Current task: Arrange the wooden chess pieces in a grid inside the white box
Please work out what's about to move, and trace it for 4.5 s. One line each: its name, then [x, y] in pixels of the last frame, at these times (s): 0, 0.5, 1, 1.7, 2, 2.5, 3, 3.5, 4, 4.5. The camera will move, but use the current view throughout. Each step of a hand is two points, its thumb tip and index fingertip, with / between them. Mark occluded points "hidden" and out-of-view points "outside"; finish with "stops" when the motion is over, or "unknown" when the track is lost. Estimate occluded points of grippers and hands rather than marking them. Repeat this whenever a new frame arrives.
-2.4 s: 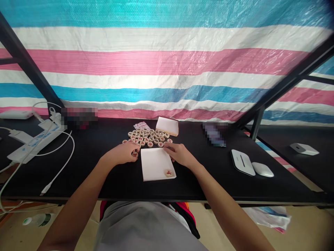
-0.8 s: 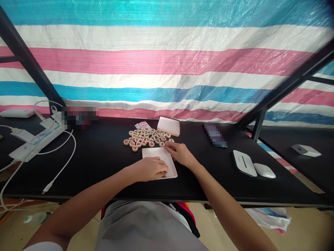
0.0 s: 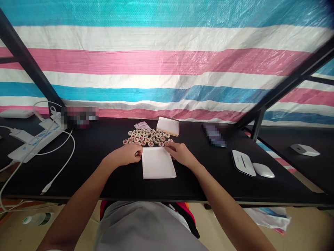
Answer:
left hand: [139, 157]/[138, 158] [140, 150]/[139, 155] [141, 153]/[142, 158] [139, 149]/[137, 148] [131, 155]/[127, 135] [138, 151]/[136, 136] [135, 149]/[134, 140] [137, 149]/[133, 153] [141, 151]/[141, 154] [141, 152]/[140, 154]
right hand: [166, 148]/[165, 151] [165, 147]/[164, 149] [165, 148]/[164, 148] [168, 145]/[167, 145] [169, 148]/[168, 144] [167, 147]/[166, 144] [165, 147]/[167, 145] [165, 147]/[162, 147] [163, 149]/[159, 150] [167, 158]/[164, 150]

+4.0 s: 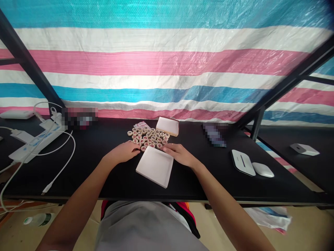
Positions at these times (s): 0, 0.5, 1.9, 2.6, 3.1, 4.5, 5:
folded red-lined chessboard sheet: [141, 126] [141, 126] [141, 126] [142, 126] [142, 120] [157, 154] [157, 159]
left hand: [140, 151]/[141, 154] [141, 152]/[139, 154] [139, 149]/[131, 154] [143, 126]/[138, 126] [142, 118]/[142, 116] [162, 171]/[164, 156] [150, 151]/[155, 142]
right hand: [163, 149]/[159, 150] [167, 158]/[164, 150] [177, 137]/[174, 133] [182, 135]/[179, 134] [181, 136]/[178, 134] [159, 150]/[156, 142] [159, 154]/[156, 147]

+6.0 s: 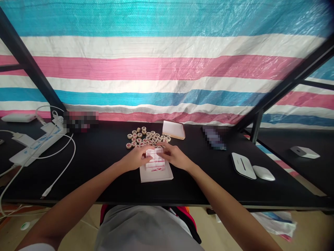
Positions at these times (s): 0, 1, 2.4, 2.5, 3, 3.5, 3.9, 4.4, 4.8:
folded red-lined chessboard sheet: [155, 160] [157, 156] [153, 166] stops
left hand: [152, 158]/[155, 149] [153, 153]/[156, 145] [148, 161]/[150, 162] stops
right hand: [159, 154]/[155, 146] [159, 152]/[158, 156] [158, 159]/[156, 160] [158, 160]/[155, 158] [158, 159]/[155, 161] [157, 161]/[154, 163] [157, 158]/[154, 160] [174, 143]/[169, 138] [172, 144]/[171, 142]

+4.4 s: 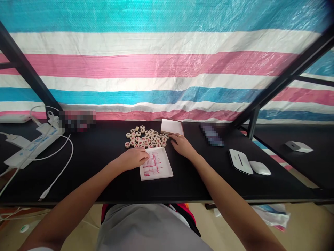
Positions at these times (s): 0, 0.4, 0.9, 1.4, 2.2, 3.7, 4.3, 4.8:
round wooden chess piece with black character: hidden [169, 139] [169, 139] [167, 140] [161, 148] [156, 152] stops
left hand: [147, 158]/[149, 161] [147, 158]/[148, 161] [147, 158]/[148, 161] [148, 158]/[148, 161] [145, 151]/[148, 148] [152, 155]/[155, 155] [153, 153]/[154, 150] [152, 154]/[151, 154]
right hand: [173, 141]/[168, 136] [171, 141]/[170, 140] [170, 140]/[171, 141] [166, 142]/[164, 137] [161, 152]/[158, 146] [156, 157]/[154, 155] [156, 157]/[153, 152] [157, 156]/[153, 150]

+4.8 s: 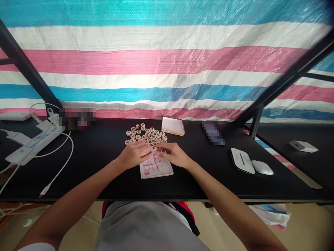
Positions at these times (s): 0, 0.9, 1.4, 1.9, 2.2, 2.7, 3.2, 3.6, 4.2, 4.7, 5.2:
white square box: [156, 162] [156, 162] [156, 162] [156, 162] [156, 162] [156, 162] [156, 162] [156, 162] [156, 162] [156, 162] [153, 155]
folded red-lined chessboard sheet: [153, 164] [153, 164] [153, 164] [153, 164] [153, 164] [153, 164] [153, 164] [153, 164] [153, 164] [153, 164] [150, 156]
round wooden chess piece with black character: [154, 149] [155, 149] [155, 151] [153, 152] [149, 155] [143, 155] hidden hidden hidden [141, 146] [141, 146]
left hand: [151, 152]/[151, 152] [153, 154]/[153, 148] [153, 154]/[153, 150] [153, 156]/[156, 149] [149, 157]/[152, 155] [146, 156]/[145, 156] [143, 154]/[145, 155] [146, 153]/[146, 155] [148, 157]/[150, 148] [165, 226]/[172, 214] [168, 209]/[175, 193]
right hand: [157, 154]/[153, 148] [158, 155]/[155, 148] [157, 156]/[154, 150] [156, 157]/[153, 151] [157, 153]/[154, 150] [160, 151]/[156, 152] [166, 137]/[162, 133] [172, 136]/[168, 136] [171, 139]/[172, 138] [172, 137]/[172, 134] [170, 136]/[170, 134]

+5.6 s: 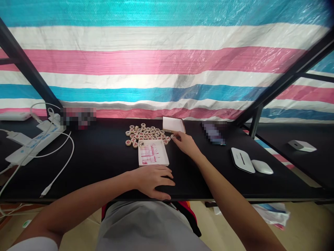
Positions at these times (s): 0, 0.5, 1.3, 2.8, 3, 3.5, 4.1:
round wooden chess piece with black character: [173, 137] [168, 136] [154, 149] [154, 152] stops
left hand: [170, 200]/[175, 187] [156, 167]/[151, 170] [151, 154]/[151, 150] [154, 156]/[151, 153] [153, 156]/[152, 153] [154, 156]/[156, 152] [152, 154]/[153, 153]
right hand: [173, 137]/[173, 137] [168, 138]/[168, 136] [157, 154]/[156, 149] [158, 156]/[156, 153] [157, 156]/[156, 153] [156, 157]/[156, 154] [156, 155]/[157, 156]

